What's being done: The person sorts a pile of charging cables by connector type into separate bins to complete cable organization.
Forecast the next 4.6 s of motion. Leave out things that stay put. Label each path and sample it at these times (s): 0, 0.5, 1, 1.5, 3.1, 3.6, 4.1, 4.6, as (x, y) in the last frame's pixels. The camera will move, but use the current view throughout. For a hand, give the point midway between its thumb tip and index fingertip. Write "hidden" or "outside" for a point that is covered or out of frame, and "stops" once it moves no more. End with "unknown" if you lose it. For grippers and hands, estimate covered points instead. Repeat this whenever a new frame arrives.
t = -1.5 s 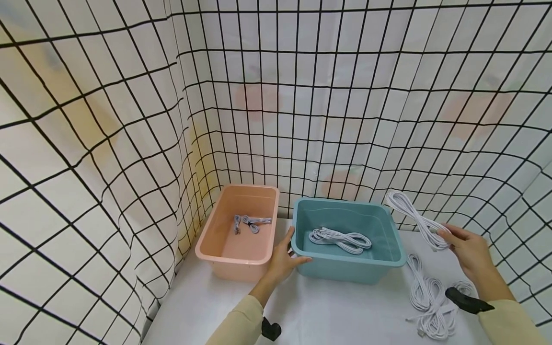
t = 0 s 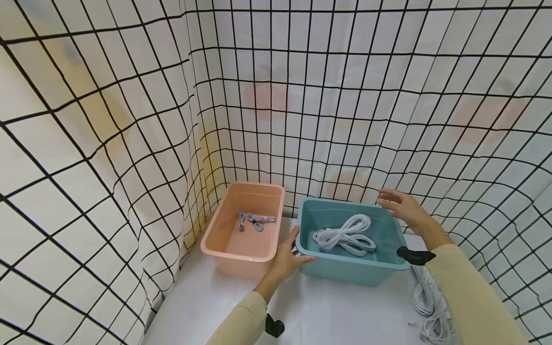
right hand: (381, 197) (383, 209) (389, 215) (401, 224) (437, 289) (432, 299) (439, 295) (440, 288)

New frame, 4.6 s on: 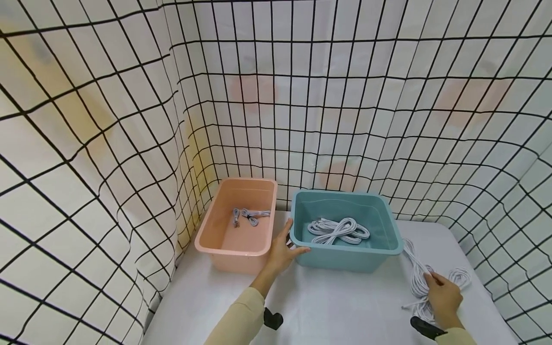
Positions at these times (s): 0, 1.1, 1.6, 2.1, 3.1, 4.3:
coiled white cable: (418, 268) (438, 240) (423, 224) (399, 214) (341, 207) (330, 231)
right hand: (432, 271) (455, 243) (442, 227) (419, 213) (360, 188) (373, 209)

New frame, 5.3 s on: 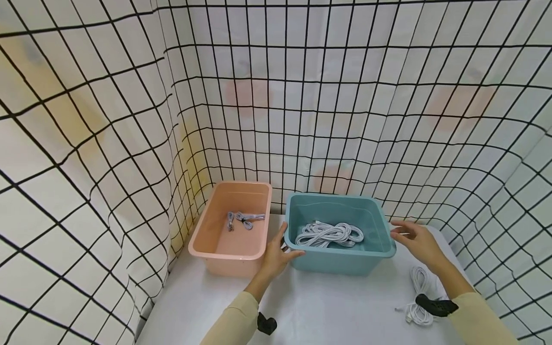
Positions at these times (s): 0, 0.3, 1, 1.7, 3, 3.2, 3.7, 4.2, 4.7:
coiled white cable: (419, 295) (419, 295) (419, 295) (419, 296) (422, 290) (423, 289) (428, 283) (431, 268) (433, 259)
right hand: (394, 227) (400, 232) (418, 259) (427, 300) (436, 296) (437, 291) (444, 283) (445, 270) (447, 260)

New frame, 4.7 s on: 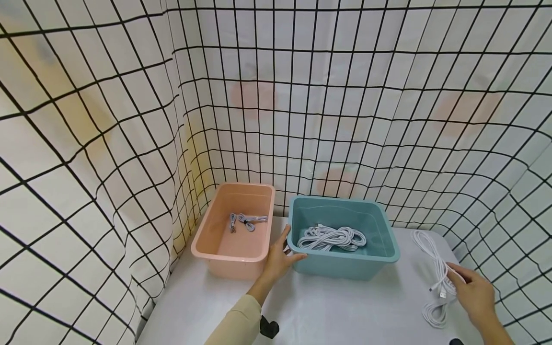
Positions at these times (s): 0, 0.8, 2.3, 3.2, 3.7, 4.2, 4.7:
coiled white cable: (437, 265) (422, 239) (351, 216) (333, 237) stops
right hand: (452, 266) (434, 239) (364, 210) (366, 202) (372, 205) (386, 212) (401, 225)

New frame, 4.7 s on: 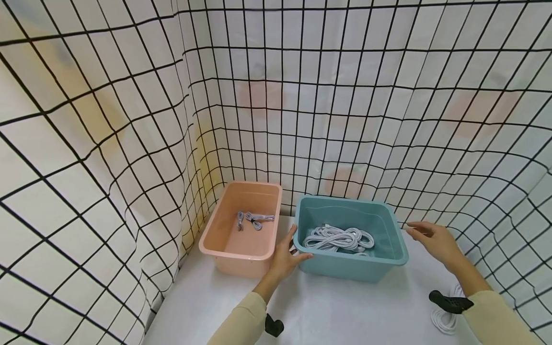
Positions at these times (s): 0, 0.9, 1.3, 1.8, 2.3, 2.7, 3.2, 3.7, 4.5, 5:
coiled white cable: (448, 310) (448, 310) (448, 310) (454, 306) (455, 308) (456, 306) (452, 292) (453, 279) (432, 234) (388, 217)
right hand: (411, 227) (450, 269) (457, 288) (454, 311) (458, 312) (461, 310) (458, 296) (458, 283) (440, 241) (403, 221)

